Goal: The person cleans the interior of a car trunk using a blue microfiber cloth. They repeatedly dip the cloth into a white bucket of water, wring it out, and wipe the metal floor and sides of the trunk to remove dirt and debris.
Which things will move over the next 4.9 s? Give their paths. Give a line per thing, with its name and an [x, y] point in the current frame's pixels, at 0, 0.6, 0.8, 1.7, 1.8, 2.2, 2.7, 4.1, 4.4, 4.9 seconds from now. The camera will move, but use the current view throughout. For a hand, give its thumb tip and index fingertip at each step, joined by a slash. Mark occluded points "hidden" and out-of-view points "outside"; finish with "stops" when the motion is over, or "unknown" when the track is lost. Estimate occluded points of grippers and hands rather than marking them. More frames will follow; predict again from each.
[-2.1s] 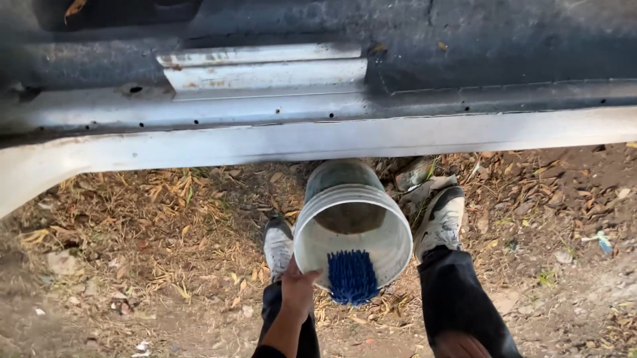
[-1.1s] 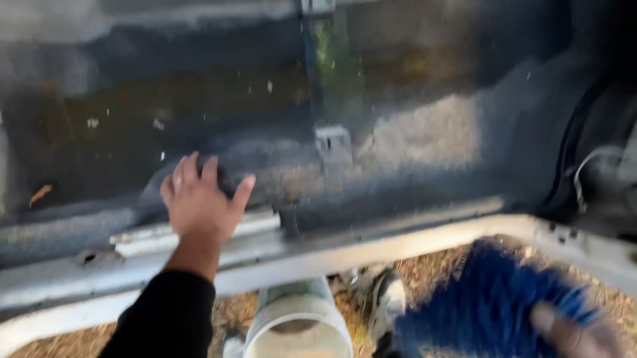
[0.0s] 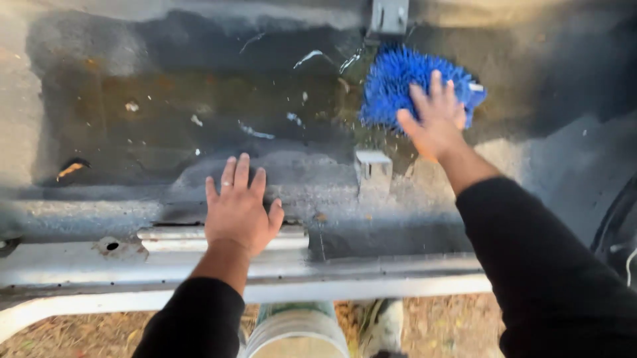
blue microfiber cloth: [418, 89] [442, 61] [337, 85] [314, 85] [319, 94] [326, 102] [366, 97] [390, 87] [381, 91] [453, 114]
left hand: [276, 204]/[258, 171] [273, 204]/[253, 170] [275, 203]/[255, 169] [271, 204]/[250, 170] [273, 200]/[252, 166] [269, 205]/[250, 173] [268, 203]/[248, 170] [268, 201]/[251, 169] [266, 202]/[249, 171] [262, 197]/[243, 163]
right hand: [392, 122]/[415, 85] [428, 75]/[451, 46] [318, 102]/[341, 73] [287, 131]/[292, 68] [311, 136]/[298, 77] [347, 138]/[320, 95] [398, 127]/[369, 98] [430, 96]/[445, 42] [417, 137]/[409, 92] [465, 113]/[441, 104]

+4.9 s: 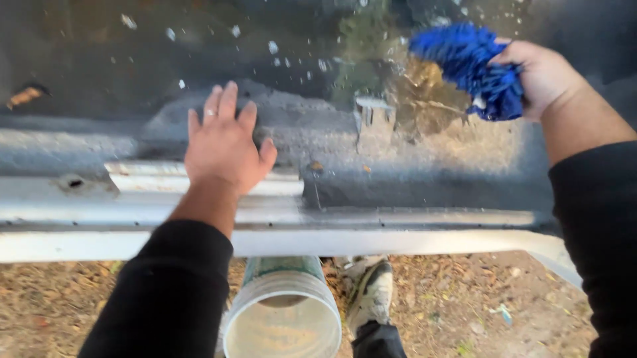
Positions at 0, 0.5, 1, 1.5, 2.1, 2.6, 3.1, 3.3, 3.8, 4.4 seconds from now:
blue microfiber cloth: [476, 68] [493, 279] [304, 351] outside [298, 323] [293, 351] [310, 327] [290, 343] [303, 334] [287, 344]
left hand: [267, 145]/[248, 107] [234, 285]/[234, 263] [283, 325]/[282, 310] outside/[311, 346] [290, 346]/[286, 303] outside/[307, 347] [296, 341]/[312, 317] [293, 342]/[294, 325] [296, 347]/[288, 324] [289, 344]/[290, 322]
right hand: [489, 67]/[463, 59] [471, 342]/[438, 288] outside/[313, 349] outside/[290, 341] [321, 315]/[320, 302] [309, 336]/[290, 320] [309, 348]/[321, 305] outside/[312, 315] [309, 347]/[310, 331] outside/[296, 322]

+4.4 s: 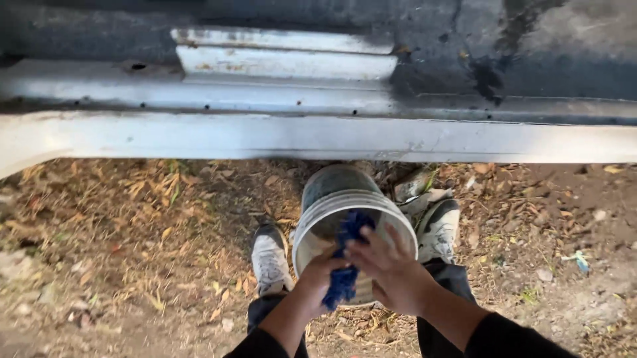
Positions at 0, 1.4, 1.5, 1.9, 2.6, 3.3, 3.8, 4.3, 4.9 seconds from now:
blue microfiber cloth: [347, 259] [374, 279] [374, 276] [415, 254] outside outside outside outside outside
left hand: [349, 260]/[347, 241] [370, 251]/[370, 240] [368, 251]/[369, 241] [392, 263]/[394, 212] outside outside outside outside outside
right hand: [372, 279]/[362, 232] [365, 280]/[369, 282] [365, 282]/[367, 284] [438, 237]/[414, 239] outside outside outside outside outside

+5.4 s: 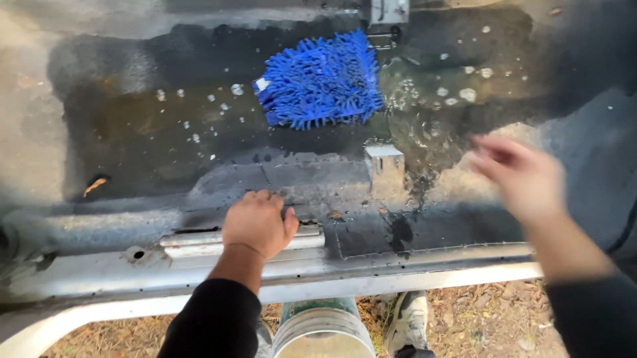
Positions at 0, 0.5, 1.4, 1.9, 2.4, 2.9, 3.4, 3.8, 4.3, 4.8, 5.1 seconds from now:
blue microfiber cloth: [320, 82] [320, 82] [318, 99] [411, 161] outside outside outside outside outside outside outside
left hand: [289, 211]/[275, 213] [288, 211]/[274, 211] [281, 211]/[270, 210] [282, 227]/[261, 213] outside outside outside/[322, 339] outside outside/[325, 355] outside outside
right hand: [479, 156]/[480, 145] [495, 339]/[486, 333] [349, 132]/[322, 105] [405, 183]/[391, 168] outside outside outside/[331, 352] outside outside/[336, 339] outside outside

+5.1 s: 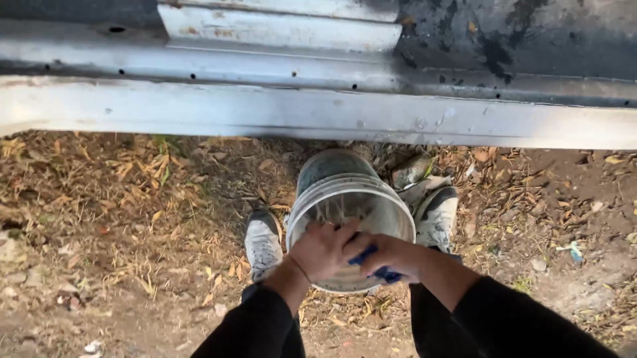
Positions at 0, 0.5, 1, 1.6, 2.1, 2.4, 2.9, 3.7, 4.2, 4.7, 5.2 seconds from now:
blue microfiber cloth: [370, 261] [351, 257] [354, 259] [365, 287] [358, 260] [354, 261] [354, 251] [417, 263] outside outside outside
left hand: [355, 253]/[360, 232] [351, 255]/[349, 240] [360, 262]/[347, 244] [355, 267]/[360, 253] [346, 253]/[346, 232] [351, 265]/[345, 245] [350, 256]/[347, 240] [362, 329]/[381, 308] [385, 61]/[359, 44] outside outside
right hand: [365, 284]/[357, 272] [368, 270]/[379, 228] [358, 274]/[359, 265] [351, 298]/[354, 299] [349, 269]/[352, 270] [365, 246]/[357, 246] [362, 233]/[356, 240] [460, 272]/[398, 225] outside outside outside

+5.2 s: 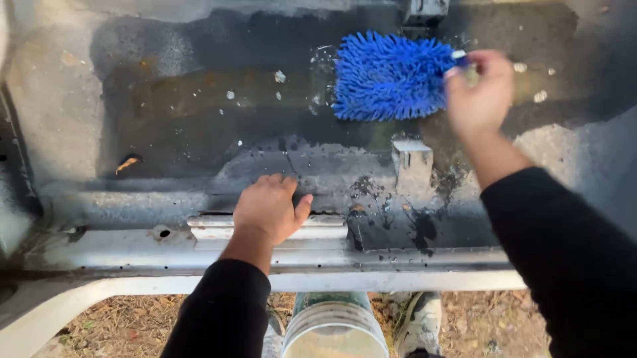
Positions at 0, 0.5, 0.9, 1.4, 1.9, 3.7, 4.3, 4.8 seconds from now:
blue microfiber cloth: [396, 78] [398, 75] [405, 66] [434, 65] [423, 68] [507, 102] outside outside
left hand: [309, 198]/[290, 192] [310, 199]/[291, 194] [312, 192]/[292, 190] [305, 194]/[288, 191] [306, 194]/[289, 194] [305, 199]/[286, 194] outside outside
right hand: [455, 71]/[480, 54] [340, 128]/[358, 74] [342, 85]/[372, 57] [450, 62]/[451, 45] [485, 61]/[491, 43] [529, 121]/[537, 87] outside outside

